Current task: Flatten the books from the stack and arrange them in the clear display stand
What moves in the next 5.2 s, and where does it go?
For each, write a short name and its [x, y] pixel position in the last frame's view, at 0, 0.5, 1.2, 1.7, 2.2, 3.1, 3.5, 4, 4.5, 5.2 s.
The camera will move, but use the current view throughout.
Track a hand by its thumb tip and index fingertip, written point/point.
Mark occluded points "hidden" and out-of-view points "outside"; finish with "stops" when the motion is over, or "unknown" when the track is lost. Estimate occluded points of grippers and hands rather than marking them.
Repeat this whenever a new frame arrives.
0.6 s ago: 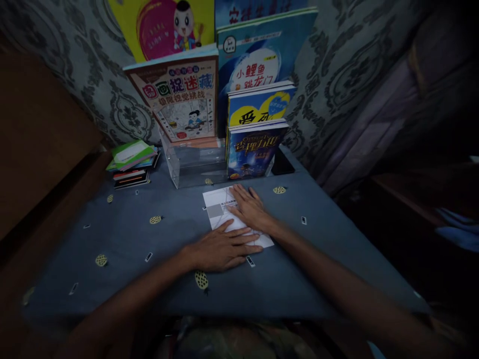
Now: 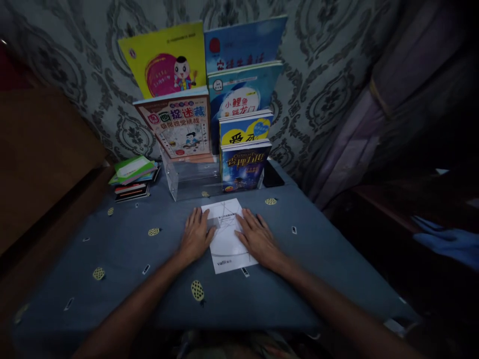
white and gray booklet: [228, 233] [228, 235] [227, 232] [222, 223] [200, 183] [189, 147] [179, 116] [184, 124] [187, 136] [185, 137]
left hand: [213, 228]/[210, 212] [205, 205]/[199, 197] [216, 221]/[217, 214] [206, 215]/[208, 208] [186, 194]/[192, 188] [172, 159]/[176, 153] [161, 123]/[163, 121] [167, 131]/[169, 131] [168, 139]/[168, 140] [169, 141]/[158, 130]
right hand: [237, 232]/[235, 217] [233, 233]/[231, 217] [236, 230]/[234, 214] [240, 217]/[236, 204] [224, 189]/[219, 190] [207, 153]/[207, 160] [202, 120]/[198, 124] [202, 124]/[197, 127] [204, 131]/[198, 125] [201, 141]/[206, 124]

